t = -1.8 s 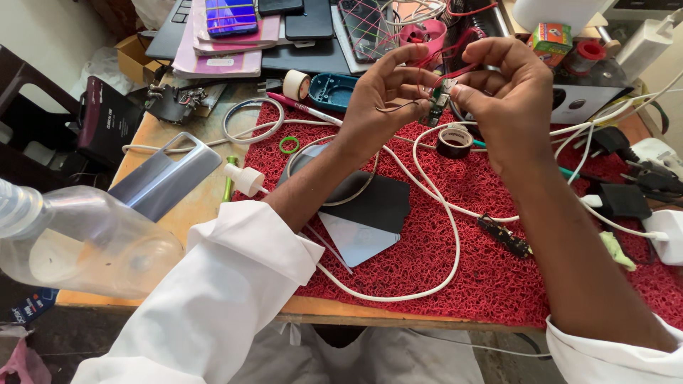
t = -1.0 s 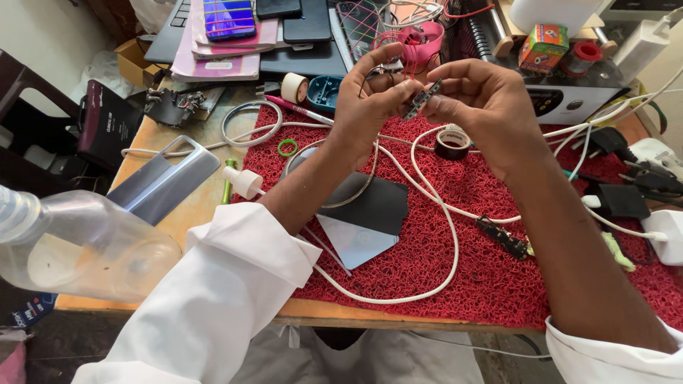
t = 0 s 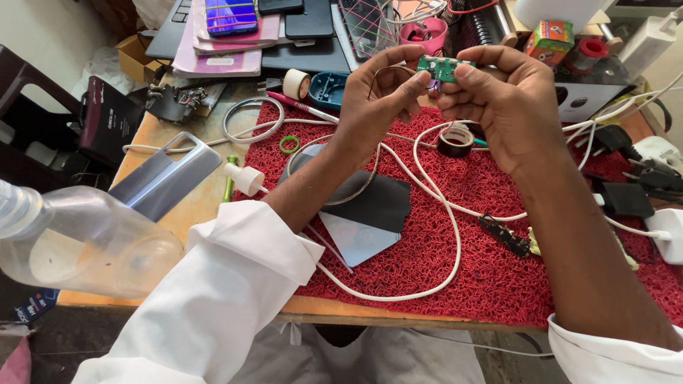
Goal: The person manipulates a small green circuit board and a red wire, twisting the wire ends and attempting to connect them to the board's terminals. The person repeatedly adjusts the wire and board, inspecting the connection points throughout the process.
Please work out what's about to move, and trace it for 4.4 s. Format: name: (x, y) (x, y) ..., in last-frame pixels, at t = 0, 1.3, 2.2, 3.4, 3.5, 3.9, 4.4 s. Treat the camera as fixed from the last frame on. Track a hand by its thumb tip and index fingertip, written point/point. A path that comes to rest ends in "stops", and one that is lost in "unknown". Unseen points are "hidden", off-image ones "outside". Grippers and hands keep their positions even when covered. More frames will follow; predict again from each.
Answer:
small green circuit board with red wires: (444, 69) (443, 70) (437, 101) (424, 124) (425, 124) (430, 116) (423, 122)
left hand: (423, 80)/(423, 50) (403, 63)/(412, 54) (442, 121)/(438, 88) (420, 141)/(425, 114) (419, 142)/(423, 116) (426, 129)/(422, 107) (421, 136)/(416, 115)
right hand: (464, 64)/(460, 58) (462, 77)/(461, 61) (452, 97)/(445, 66) (427, 131)/(424, 116) (428, 132)/(425, 118) (449, 111)/(437, 98) (444, 131)/(440, 119)

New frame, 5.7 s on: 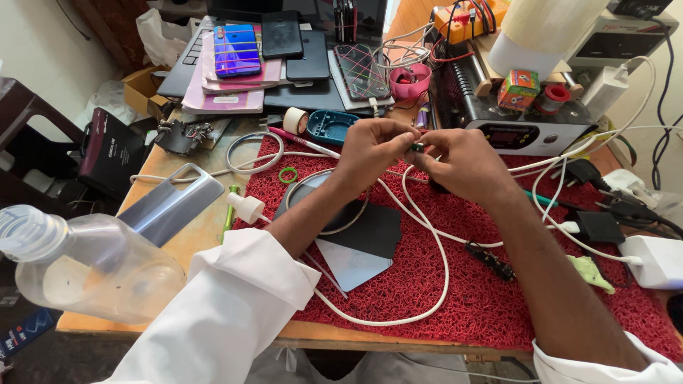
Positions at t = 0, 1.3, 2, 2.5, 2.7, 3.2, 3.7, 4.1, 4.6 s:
small green circuit board with red wires: (417, 147) (421, 141) (420, 126) (433, 126) (425, 133) stops
left hand: (412, 136)/(418, 134) (416, 131)/(416, 120) (416, 139)/(412, 109) (420, 148)/(422, 112) (422, 154)/(426, 113) (414, 156)/(426, 114) (420, 158)/(424, 117) (420, 159)/(422, 116) (419, 154)/(422, 121)
right hand: (411, 159)/(417, 143) (414, 152)/(419, 138) (429, 133)/(426, 111) (428, 138)/(428, 117) (421, 144)/(419, 127) (420, 149)/(414, 126) (423, 143)/(416, 123) (425, 149)/(416, 125) (424, 152)/(413, 132)

